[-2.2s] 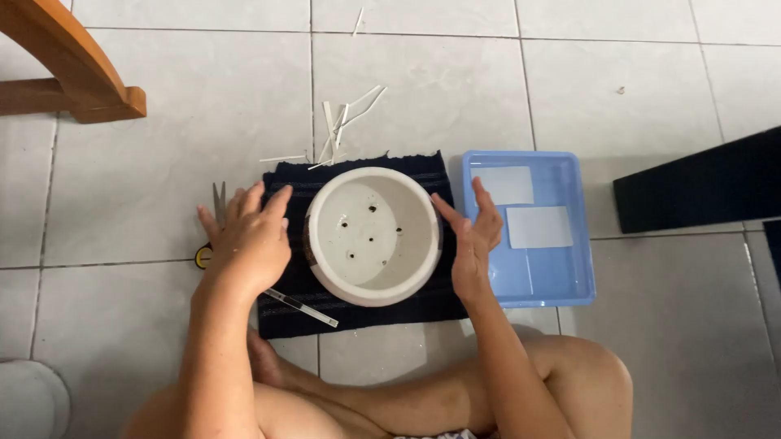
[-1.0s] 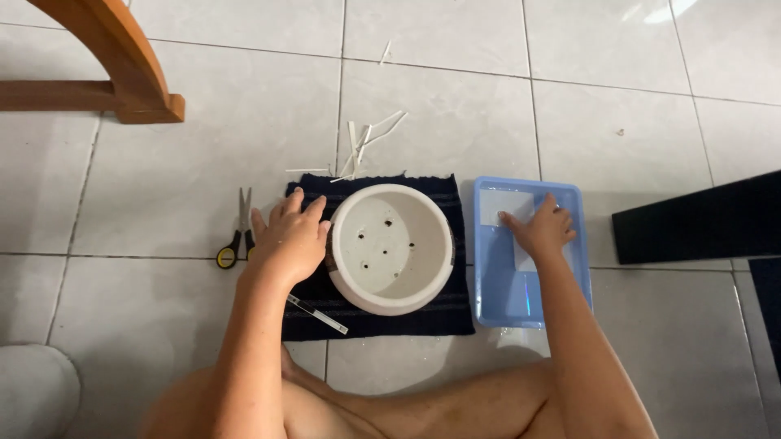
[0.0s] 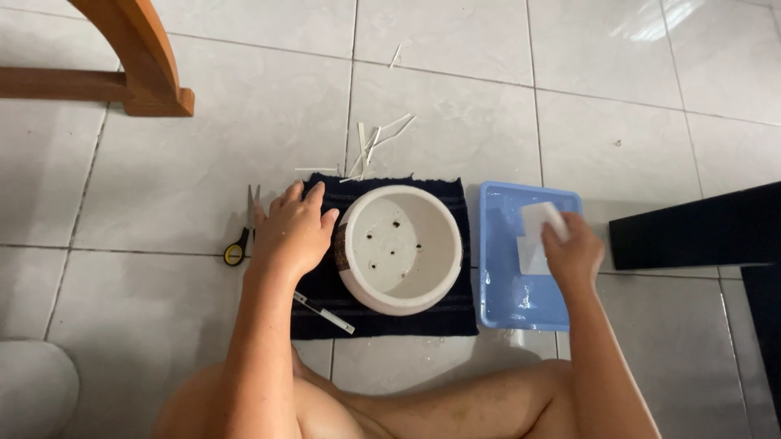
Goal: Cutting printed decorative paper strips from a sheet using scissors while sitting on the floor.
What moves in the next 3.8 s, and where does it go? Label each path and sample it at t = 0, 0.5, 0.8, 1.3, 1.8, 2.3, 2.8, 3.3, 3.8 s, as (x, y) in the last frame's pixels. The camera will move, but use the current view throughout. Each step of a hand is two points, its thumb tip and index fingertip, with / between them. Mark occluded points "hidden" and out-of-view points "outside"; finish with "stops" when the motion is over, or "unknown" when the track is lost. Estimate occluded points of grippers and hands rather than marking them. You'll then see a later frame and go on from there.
white backing paper piece: (544, 222) (576, 228) (570, 202) (564, 199) (547, 202) (438, 145) (411, 160) stops
white backing paper piece: (532, 257) (532, 257) (532, 257) (532, 257) (532, 257) (532, 257) (532, 257) (532, 257) (517, 239)
bunch of thin white paper trimmings: (371, 145) (371, 145) (371, 145) (375, 143) (377, 146) (391, 113) (418, 158) stops
left hand: (333, 211)/(317, 187) (322, 175)/(320, 169) (321, 174)/(325, 183) (371, 159)/(353, 150) (375, 152)/(371, 152) (385, 122)/(379, 120) (411, 163)/(411, 164) (368, 180)/(362, 169) (394, 184)/(392, 153)
right hand: (548, 227)/(558, 220) (576, 233)/(592, 236) (567, 210)/(579, 214) (560, 205)/(571, 211) (547, 206)/(568, 204) (426, 159)/(436, 153) (472, 189)/(455, 162) (514, 253)/(537, 218) (532, 247)/(573, 220)

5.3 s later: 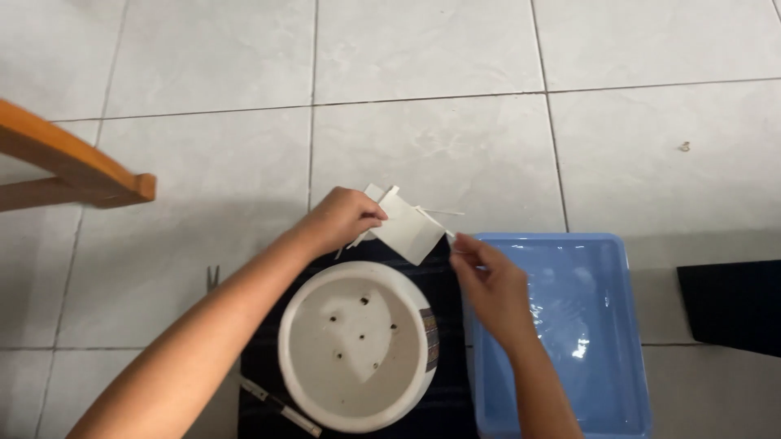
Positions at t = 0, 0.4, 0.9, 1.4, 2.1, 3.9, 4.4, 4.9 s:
black and yellow scissors: (212, 280) (212, 280) (212, 280) (212, 280) (212, 280) (241, 296) (218, 306) (221, 315)
left hand: (379, 221)/(386, 221) (355, 238)/(368, 221) (289, 438)/(294, 420) outside unknown
right hand: (456, 263)/(462, 235) (492, 284)/(494, 266) (443, 402)/(431, 386) (440, 418)/(416, 394) outside/(303, 423) (223, 347)/(222, 326) (232, 327)/(231, 311) (243, 336)/(242, 328)

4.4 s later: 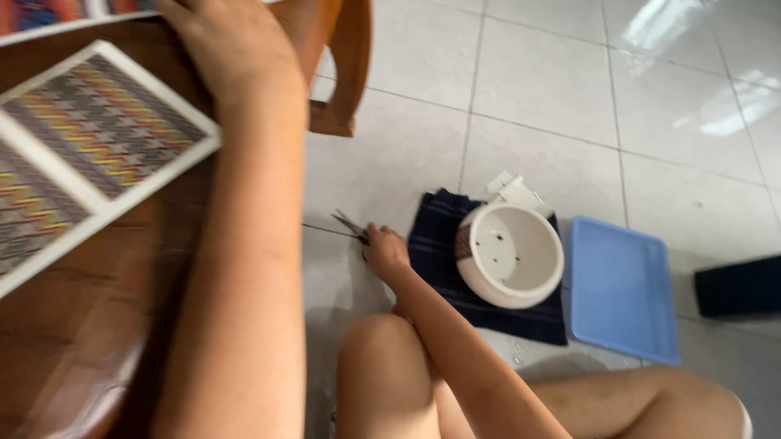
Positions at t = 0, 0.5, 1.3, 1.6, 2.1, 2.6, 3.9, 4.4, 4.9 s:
white ceramic pot with drainage holes: (510, 254) (510, 254) (510, 254) (510, 254) (513, 247) (529, 214) (528, 251) (524, 269) (539, 298)
black and yellow scissors: (359, 232) (365, 237) (554, 334) (672, 360) (656, 336) (661, 332) (656, 330) (650, 325) (649, 327)
left hand: (244, 12)/outside (248, 23)/outside (267, 34)/outside (488, 248)/(499, 235) (518, 294)/(518, 266) (569, 210)/(553, 186) (530, 283)/(491, 281) (525, 312)/(496, 288) (515, 327)/(501, 309)
right hand: (371, 247)/(370, 237) (385, 253)/(381, 250) (559, 345)/(534, 322) (674, 351)/(655, 335) (653, 342)/(633, 325) (661, 338)/(636, 320) (657, 334)/(630, 318) stops

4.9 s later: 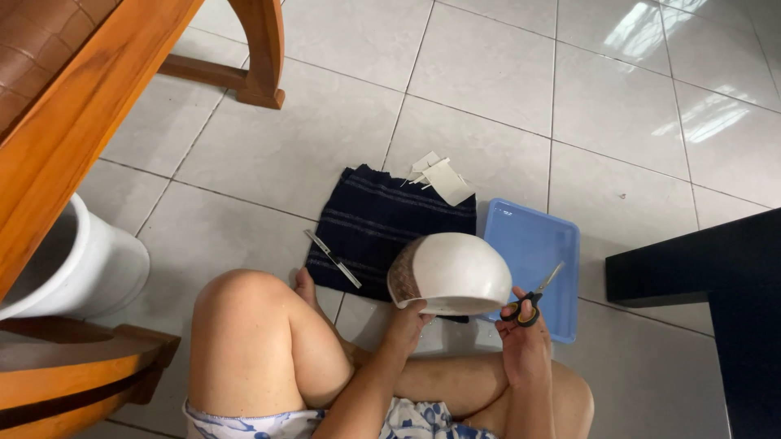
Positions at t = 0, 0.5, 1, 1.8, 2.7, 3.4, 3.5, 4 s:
white ceramic pot with drainage holes: (450, 273) (453, 290) (442, 318) (427, 253) (453, 226) (420, 254) stops
black and yellow scissors: (532, 299) (551, 307) (554, 300) (554, 299) (553, 293) (545, 302) stops
left hand: (426, 301)/(419, 285) (429, 285)/(432, 277) (434, 285)/(438, 278) (423, 277)/(426, 267) (441, 251)/(431, 263) (417, 299)/(404, 314) (388, 289)/(392, 298) (357, 272)/(341, 262)
right hand: (530, 304)/(517, 290) (550, 307)/(537, 293) (554, 301)/(540, 287) (555, 301)/(539, 286) (553, 295)/(537, 281) (545, 305)/(531, 289) (542, 305)/(528, 290) (539, 304)/(524, 288)

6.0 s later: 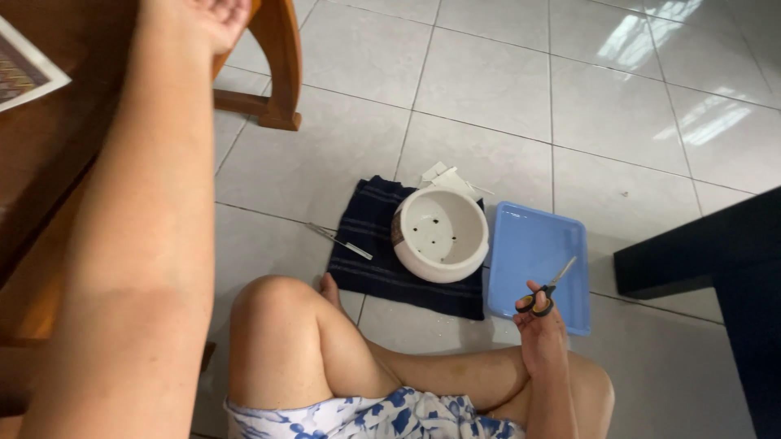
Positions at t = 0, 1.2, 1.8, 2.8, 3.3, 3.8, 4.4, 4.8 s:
black and yellow scissors: (547, 290) (480, 319) (455, 339) (486, 327) (492, 329) stops
red and blue floral printed sheet: hidden (353, 142) (451, 232) (435, 191) (433, 191) (427, 189) stops
right hand: (542, 294)/(528, 283) (473, 335)/(461, 321) (454, 348)/(437, 350) (478, 348)/(460, 329) (485, 348)/(467, 326) (486, 348)/(468, 327) (484, 349)/(469, 331) (481, 349)/(501, 338)

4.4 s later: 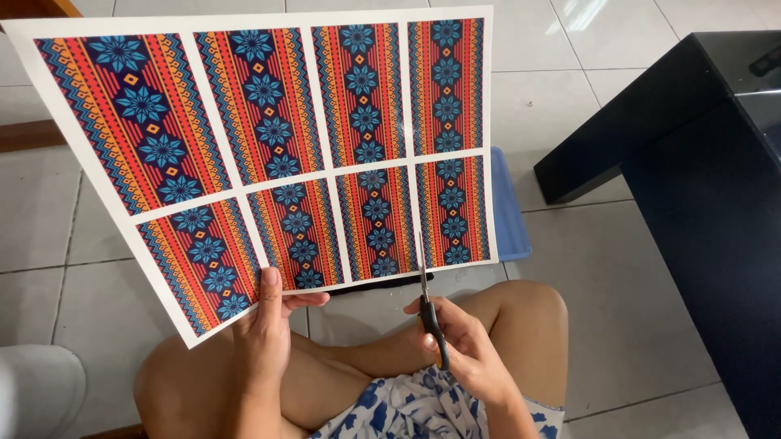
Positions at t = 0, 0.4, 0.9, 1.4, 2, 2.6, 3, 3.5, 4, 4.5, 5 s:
black and yellow scissors: (427, 301) (426, 298) (429, 303) (435, 299) (432, 304) (444, 294) (446, 293) (457, 288) (467, 286) (466, 280) (402, 273)
red and blue floral printed sheet: (305, 171) (306, 174) (314, 175) (353, 195) (315, 182) (354, 193) (351, 191) (361, 204) (370, 212) (365, 212) (289, 239)
left hand: (271, 273)/(241, 240) (274, 275)/(245, 239) (277, 275)/(247, 239) (295, 279)/(294, 256) (277, 273)/(262, 245) (307, 282)/(305, 257) (306, 280)/(302, 256) (314, 288)/(327, 311) (321, 296)/(332, 333) (317, 299)/(317, 291) (257, 339)/(258, 336)
right hand: (422, 332)/(406, 314) (423, 328)/(439, 308) (430, 335)/(427, 294) (435, 326)/(435, 282) (439, 326)/(425, 281) (444, 318)/(440, 273) (442, 318)/(442, 270) (454, 315)/(447, 277) (458, 309)/(448, 289) (458, 302)/(450, 295) (396, 298)/(396, 298)

